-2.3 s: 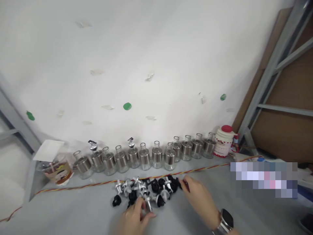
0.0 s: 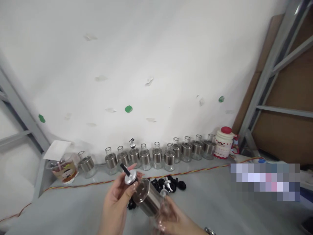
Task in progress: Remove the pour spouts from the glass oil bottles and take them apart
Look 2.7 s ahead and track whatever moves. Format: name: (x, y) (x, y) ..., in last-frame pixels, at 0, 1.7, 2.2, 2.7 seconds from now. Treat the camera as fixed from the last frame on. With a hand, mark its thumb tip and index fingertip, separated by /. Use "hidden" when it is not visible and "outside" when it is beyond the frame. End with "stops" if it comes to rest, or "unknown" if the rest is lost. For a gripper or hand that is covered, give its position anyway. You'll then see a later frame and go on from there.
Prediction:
glass oil bottle with steel sleeve: (149, 199) (96, 183) (100, 164) (97, 161)
silver pour spout with black lever: (130, 176) (67, 165) (86, 149) hidden
left hand: (136, 182)/(133, 168) (70, 163)/(81, 166) (92, 148)/(89, 148) unknown
right hand: (164, 232)/(160, 208) (161, 219)/(163, 212) (165, 213)/(169, 211) (162, 210)/(164, 208)

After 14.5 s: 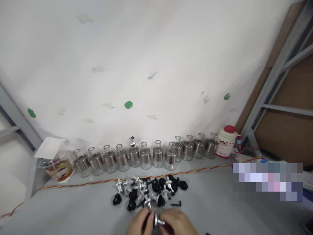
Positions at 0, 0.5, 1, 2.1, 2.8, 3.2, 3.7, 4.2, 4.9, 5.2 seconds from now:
silver pour spout with black lever: (157, 221) (161, 220) (165, 218) hidden (181, 196) stops
glass oil bottle with steel sleeve: (134, 157) (134, 157) (134, 157) (134, 157) (133, 159) (134, 160) (154, 165) (126, 193) (127, 185) (130, 184)
silver pour spout with black lever: (132, 142) (132, 142) (132, 142) (132, 142) (132, 143) (137, 145) (159, 127) (110, 160) (124, 145) (134, 139)

